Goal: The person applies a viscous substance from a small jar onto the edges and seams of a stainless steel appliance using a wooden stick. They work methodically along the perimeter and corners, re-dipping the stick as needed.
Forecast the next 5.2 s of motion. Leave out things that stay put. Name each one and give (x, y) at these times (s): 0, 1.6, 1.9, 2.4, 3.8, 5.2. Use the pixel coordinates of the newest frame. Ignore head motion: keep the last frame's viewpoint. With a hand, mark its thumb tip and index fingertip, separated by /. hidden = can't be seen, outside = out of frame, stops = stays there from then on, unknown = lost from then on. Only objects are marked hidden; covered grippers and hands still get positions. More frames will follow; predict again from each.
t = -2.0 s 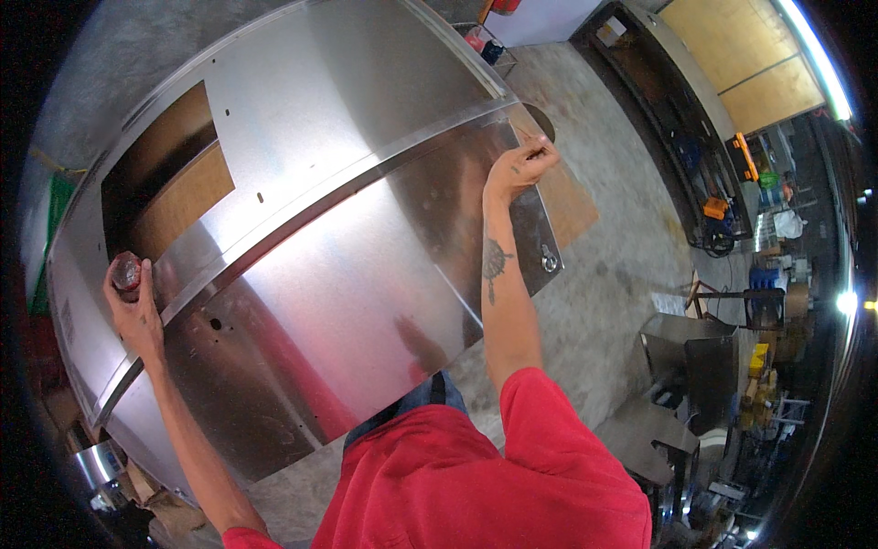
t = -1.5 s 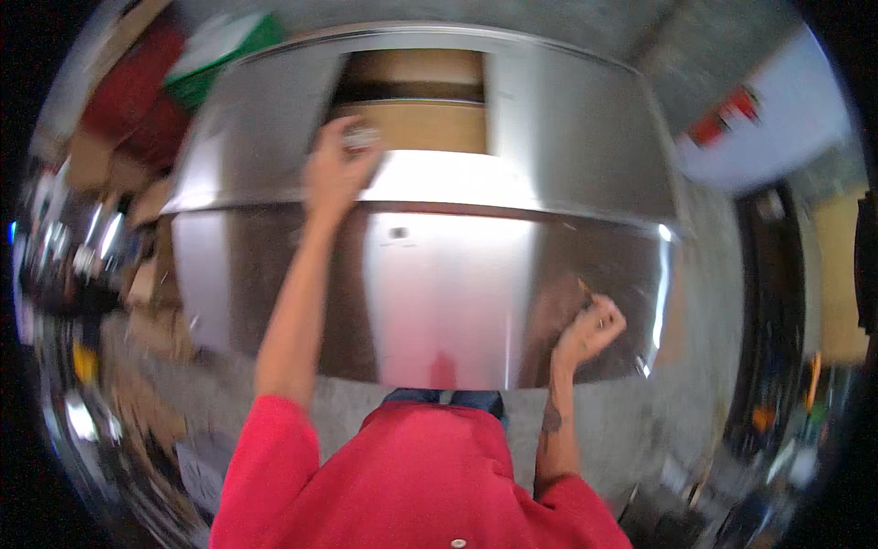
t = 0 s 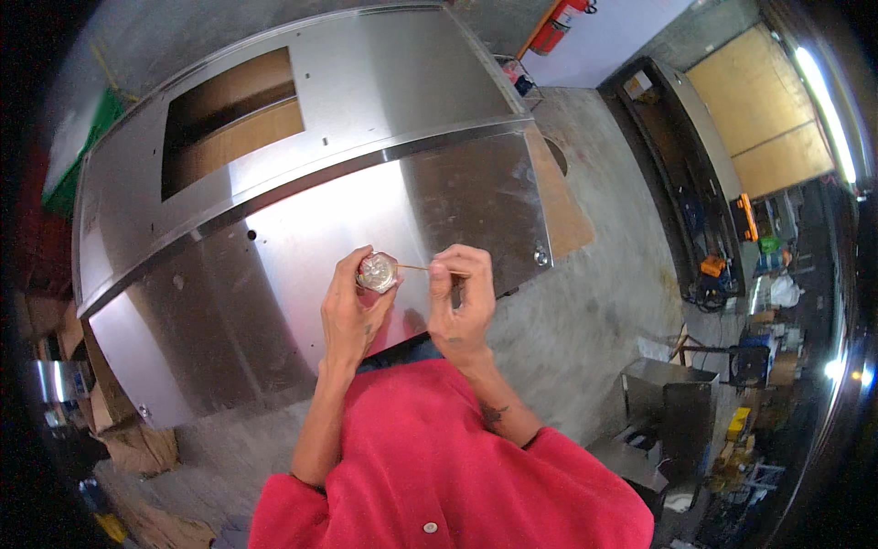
small clear jar with red label: (377, 273) (405, 87) (412, 84) (414, 83) (424, 81) (434, 88)
thin wooden stick: (417, 268) (496, 132) (500, 129) (499, 129) (499, 129) hidden
left hand: (395, 285)/(368, 251) (423, 88)/(392, 75) (429, 85)/(398, 69) (431, 84)/(399, 71) (441, 84)/(410, 70) (451, 93)/(423, 77)
right hand: (432, 267)/(438, 263) (510, 132)/(500, 138) (514, 128)/(504, 134) (514, 129)/(502, 135) (513, 128)/(501, 134) (556, 82)/(557, 84)

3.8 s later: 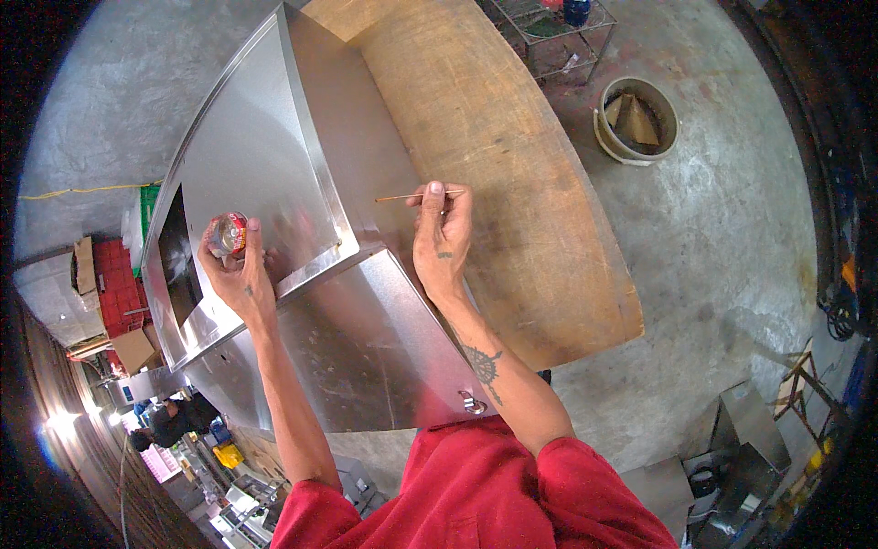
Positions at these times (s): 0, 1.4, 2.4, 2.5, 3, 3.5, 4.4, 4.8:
small clear jar with red label: (229, 236) (262, 212) (266, 206) (260, 209) (278, 309) (455, 358) (520, 310) (554, 371)
thin wooden stick: (405, 196) hidden hidden hidden (710, 244) (511, 348) (513, 256) (542, 328)
left hand: (251, 221)/(219, 221) (280, 208)/(247, 203) (284, 202)/(249, 198) (278, 201)/(241, 199) (299, 289)/(257, 293) (488, 341)/(414, 354) (542, 252)/(477, 317) (565, 323)/(516, 378)
right hand: (430, 186)/(424, 194) (381, 126)/(402, 117) (527, 50)/(545, 39) (608, 118)/(625, 109) (731, 247)/(725, 237) (542, 331)/(538, 307) (515, 144)/(483, 141) (548, 189)/(534, 189)

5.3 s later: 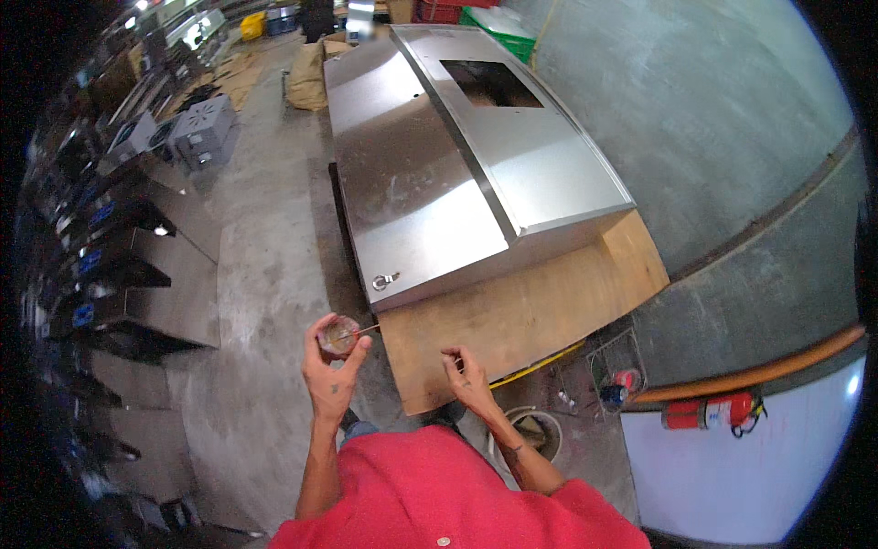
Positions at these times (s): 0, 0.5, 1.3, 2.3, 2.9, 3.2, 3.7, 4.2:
small clear jar with red label: (338, 336) (229, 344) (254, 259) (286, 273) (338, 303) (341, 311) (317, 320) (315, 332)
thin wooden stick: (362, 331) (237, 343) (263, 259) (305, 284) (355, 303) (362, 312) (400, 287) (393, 290)
left hand: (364, 340)/(334, 317) (247, 347)/(227, 326) (270, 267)/(256, 244) (293, 289)/(291, 257) (354, 316)/(336, 283) (359, 321)/(336, 291) (335, 325)/(311, 303) (332, 336)/(307, 316)
right hand: (446, 360)/(446, 351) (325, 374)/(329, 369) (393, 308)/(390, 286) (288, 292)/(306, 271) (368, 303)/(370, 301) (376, 310)/(377, 307) (409, 284)/(414, 282) (401, 295)/(401, 289)

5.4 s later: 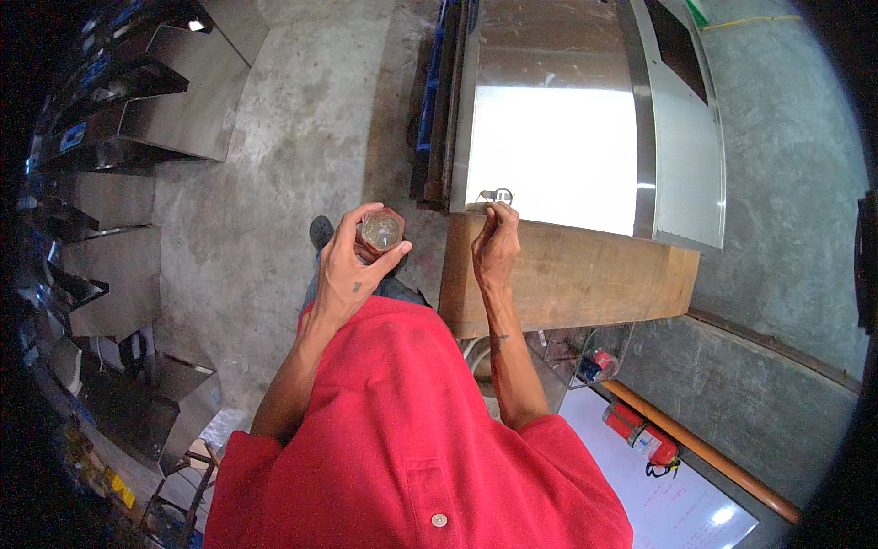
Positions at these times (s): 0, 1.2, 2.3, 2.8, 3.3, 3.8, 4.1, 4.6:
small clear jar with red label: (380, 231) (382, 230) (383, 232) (384, 232) (383, 233) (387, 235) (409, 234) (420, 239)
thin wooden stick: (487, 200) (488, 200) (488, 200) (500, 203) (526, 190) (538, 187) (508, 203) (439, 242)
left hand: (401, 245)/(376, 206) (404, 244)/(379, 205) (403, 247)/(379, 207) (405, 247)/(380, 208) (405, 248)/(381, 208) (410, 252)/(384, 211) (425, 253)/(405, 206) (418, 251)/(419, 207)
right hand: (491, 211)/(495, 205) (491, 213)/(496, 205) (490, 213)/(494, 206) (502, 214)/(510, 207) (522, 200)/(531, 188) (543, 211)/(550, 200) (496, 251)/(501, 236) (445, 250)/(448, 239)

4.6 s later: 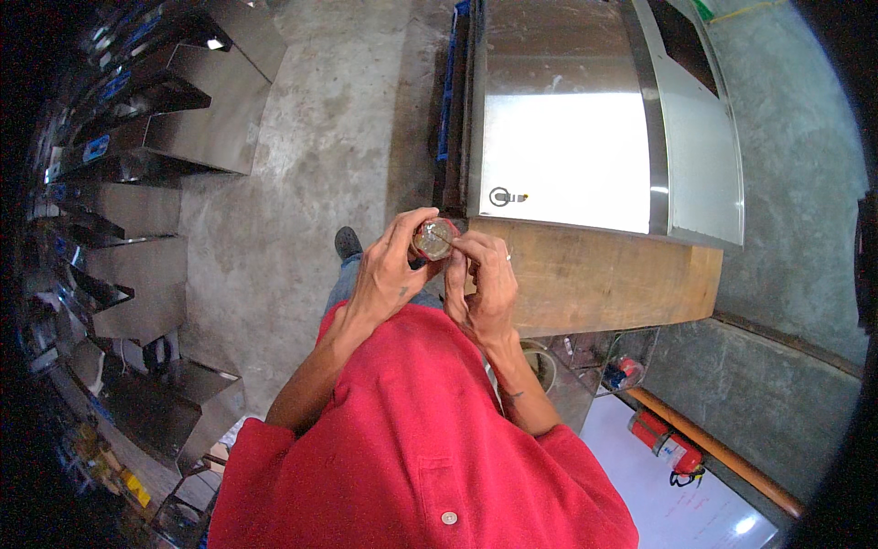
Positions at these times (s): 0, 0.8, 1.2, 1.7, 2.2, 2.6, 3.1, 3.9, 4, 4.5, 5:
small clear jar with red label: (435, 240) (416, 241) (418, 240) (418, 241) (419, 241) (420, 241) (421, 242) (437, 249) (437, 246) stops
thin wooden stick: (451, 242) (537, 205) (536, 205) (536, 205) (536, 206) (536, 206) (535, 207) (456, 245) (470, 245) (539, 202) (539, 203)
left hand: (434, 253)/(433, 209) (435, 256)/(415, 213) (438, 258)/(416, 215) (434, 256)/(416, 214) (434, 257)/(417, 214) (437, 258)/(419, 214) (438, 258)/(420, 214) (439, 264)/(436, 218) stops
right hand: (458, 250)/(460, 238) (548, 211)/(551, 208) (544, 211)/(547, 209) (544, 211)/(548, 208) (544, 213)/(547, 208) (544, 212)/(547, 209) (542, 214)/(546, 210) (469, 256)/(471, 243) (482, 254)/(487, 243) (551, 206)/(554, 203) (546, 208)/(551, 205)

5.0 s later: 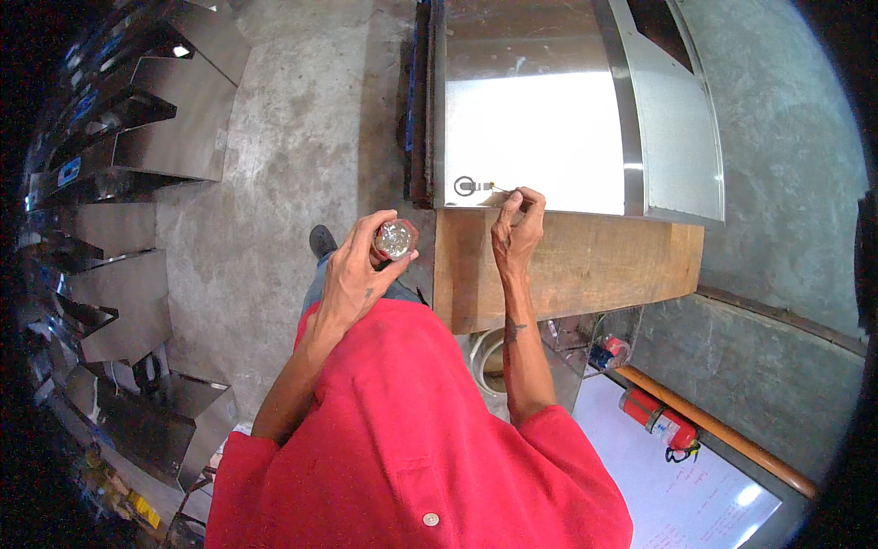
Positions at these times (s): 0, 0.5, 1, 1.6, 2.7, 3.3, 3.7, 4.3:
small clear jar with red label: (395, 240) (394, 241) (393, 241) (378, 203) outside outside outside outside
thin wooden stick: (506, 189) (506, 190) (504, 194) (484, 185) outside outside outside outside
left hand: (411, 255)/(392, 213) (412, 255)/(391, 213) (412, 257)/(391, 214) (398, 220)/(378, 175) outside outside outside outside
right hand: (514, 195)/(519, 191) (513, 195)/(519, 191) (512, 199)/(518, 194) (499, 189)/(501, 184) outside outside outside outside

